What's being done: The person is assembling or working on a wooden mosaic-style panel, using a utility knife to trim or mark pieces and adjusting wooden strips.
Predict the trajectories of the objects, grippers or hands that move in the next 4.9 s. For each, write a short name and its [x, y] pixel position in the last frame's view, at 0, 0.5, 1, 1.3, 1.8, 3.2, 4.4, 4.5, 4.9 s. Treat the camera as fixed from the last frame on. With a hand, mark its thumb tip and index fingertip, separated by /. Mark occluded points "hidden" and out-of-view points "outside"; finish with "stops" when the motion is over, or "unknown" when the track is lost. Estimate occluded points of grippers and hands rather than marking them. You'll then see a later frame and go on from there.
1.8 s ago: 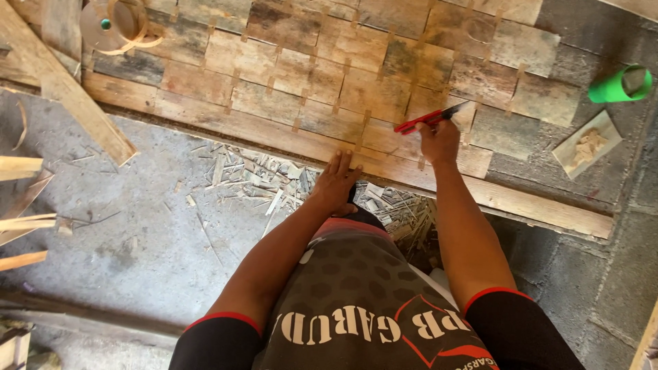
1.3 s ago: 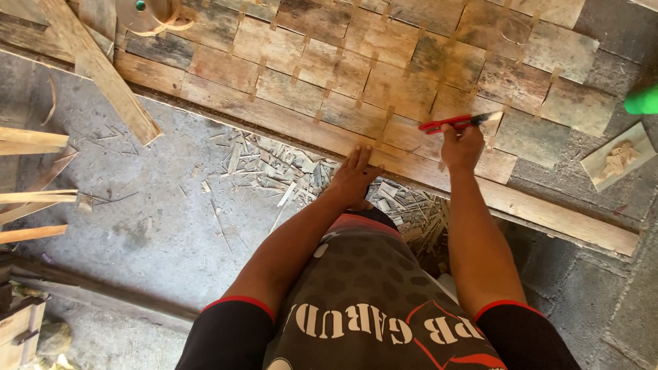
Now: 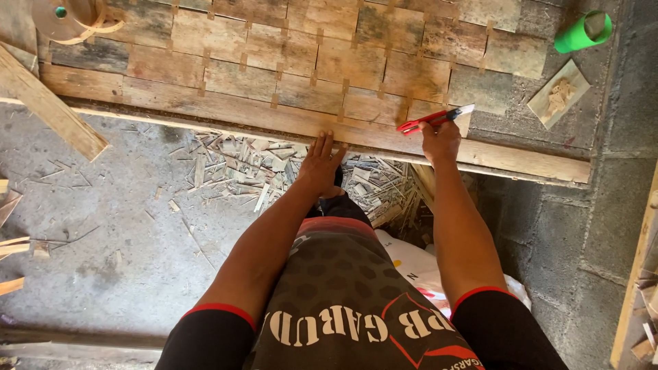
red utility knife: [434, 118] [440, 126] [421, 126] [450, 102] [438, 89] [444, 90] [450, 84] [436, 97] [494, 88]
left hand: [343, 195]/[345, 143] [341, 196]/[344, 144] [352, 195]/[345, 149] [363, 185]/[350, 148] [368, 182]/[354, 147] [372, 184]/[358, 145] [374, 184]/[357, 147] [375, 184]/[358, 147] [377, 181]/[362, 144]
right hand: [425, 123]/[432, 124] [426, 130]/[433, 132] [415, 130]/[420, 131] [443, 103]/[452, 103] [433, 91]/[441, 90] [436, 99]/[442, 97] [437, 92]/[443, 89] [432, 101]/[436, 99] [486, 90]/[491, 86]

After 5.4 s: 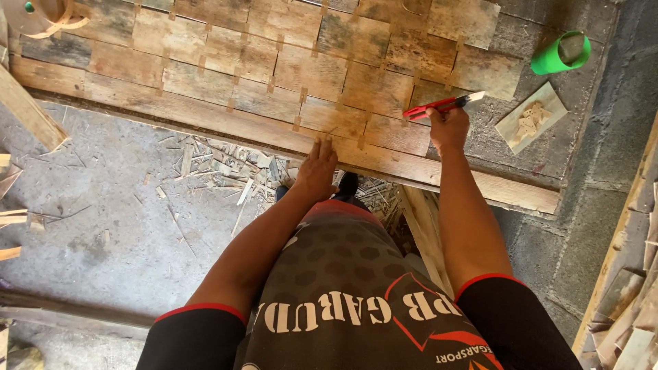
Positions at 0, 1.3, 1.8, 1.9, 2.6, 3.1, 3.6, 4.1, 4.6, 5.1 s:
red utility knife: [442, 105] [432, 115] [436, 100] [454, 90] [445, 66] [447, 69] [445, 69] [496, 62] [489, 67] [484, 71]
right hand: [431, 109]/[435, 109] [424, 125]/[429, 125] [425, 110]/[431, 108] [440, 91]/[449, 91] [433, 71]/[442, 67] [439, 72]/[447, 69] [436, 74]/[441, 70] [478, 65]/[485, 61] [474, 73]/[480, 70] [469, 76]/[474, 72]

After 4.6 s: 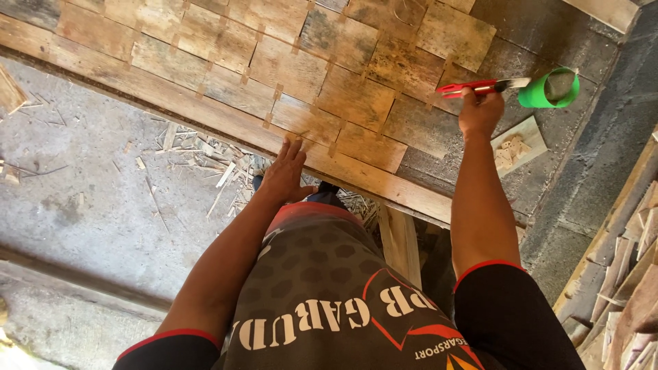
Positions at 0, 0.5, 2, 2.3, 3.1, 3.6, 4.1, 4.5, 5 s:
red utility knife: [479, 87] [472, 90] [460, 37] [449, 30] [352, 76] [229, 84] [153, 45] outside outside
long narrow pale wood strip: [9, 90] [9, 90] [9, 90] [9, 90] [9, 90] [9, 90] outside outside outside
left hand: [315, 191]/[301, 152] [314, 192]/[301, 154] [317, 191]/[302, 153] [316, 192]/[304, 155] [257, 135]/[249, 118] [15, 87]/outside [42, 91]/[40, 84] [64, 79]/[60, 67] [83, 60]/[84, 49]
right hand: [463, 91]/[469, 89] [457, 93]/[462, 90] [444, 40]/[451, 37] [443, 34]/[450, 31] [357, 89]/[356, 86] [243, 96]/[259, 91] [180, 62]/[189, 45] [172, 16]/outside [57, 10]/outside

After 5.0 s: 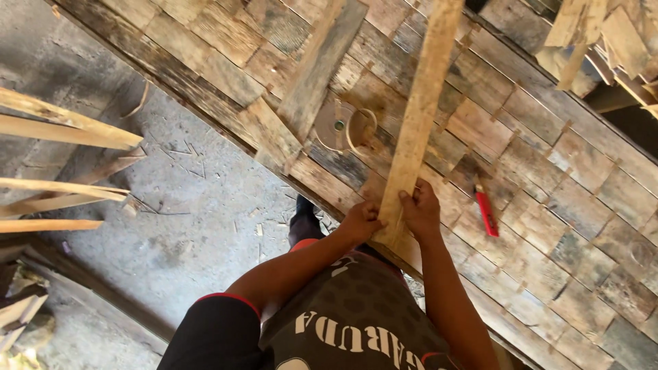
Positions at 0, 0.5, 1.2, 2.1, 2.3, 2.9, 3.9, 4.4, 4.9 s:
long narrow pale wood strip: [422, 108] [429, 92] [364, 84] outside outside [354, 99] [386, 83] [379, 88] [382, 95]
wide grey-streaked wood plank: [324, 67] [324, 67] [324, 67] [370, 14] [437, 54] [464, 98] outside outside outside
short rectangular wood piece: [269, 136] [279, 122] [292, 120] [304, 122] [321, 128] [373, 161] [425, 166] [423, 160] [416, 183]
left hand: [383, 221]/[385, 210] [284, 133]/[243, 102] [284, 121]/[281, 119] [304, 120]/[302, 104] [321, 135]/[322, 120] [376, 154]/[374, 144] [420, 170]/[415, 158] [418, 167]/[414, 155] [415, 169]/[409, 158]
right hand: [400, 192]/[406, 180] [404, 184]/[412, 176] [346, 157]/[352, 149] [346, 152]/[349, 145] [353, 153]/[355, 149] [427, 206]/[428, 201] [621, 253]/[640, 244] outside outside

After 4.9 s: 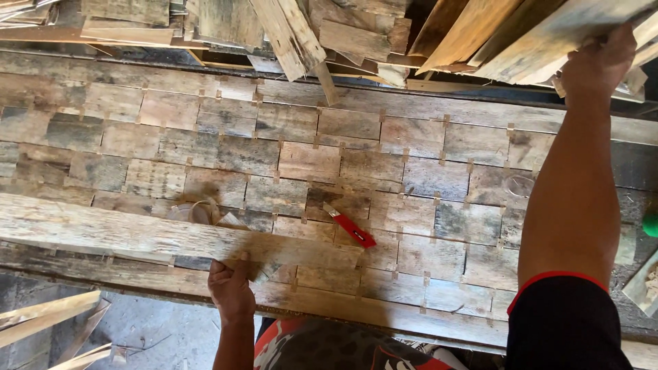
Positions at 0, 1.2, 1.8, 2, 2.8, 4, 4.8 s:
long narrow pale wood strip: [154, 234] [156, 230] [216, 169] [210, 172] [313, 195] [304, 222] [303, 223]
wide grey-streaked wood plank: [560, 36] [487, 42] stops
short rectangular wood piece: [257, 262] [262, 267] [286, 220] [277, 230] [225, 209] outside outside
left hand: [244, 255]/[235, 248] [247, 254]/[238, 247] [288, 229]/[282, 225] [282, 243]/[276, 238] [222, 218]/[220, 220] [250, 8]/[262, 12] [247, 1]/[263, 11]
right hand: [591, 50]/[600, 29] [544, 32]/[572, 15] [320, 246]/[323, 206] [300, 275]/[311, 225] [352, 278]/[364, 264] [343, 280]/[351, 266] [344, 283]/[351, 269]

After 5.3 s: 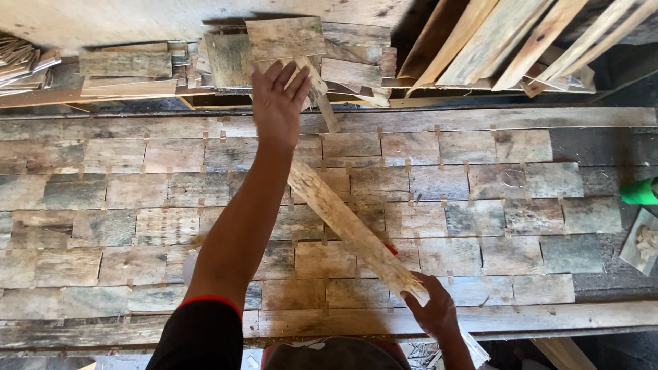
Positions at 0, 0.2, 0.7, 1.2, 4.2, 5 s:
long narrow pale wood strip: [350, 228] [373, 221] [623, 306] outside hidden outside
left hand: [251, 71]/[282, 63] [222, 146]/[256, 128] [329, 265]/[327, 263] [420, 288]/[404, 261] [425, 282]/[415, 240] [435, 275]/[425, 233]
right hand: [404, 293]/[412, 274] [412, 313]/[432, 280] [560, 323]/[563, 294] outside unknown

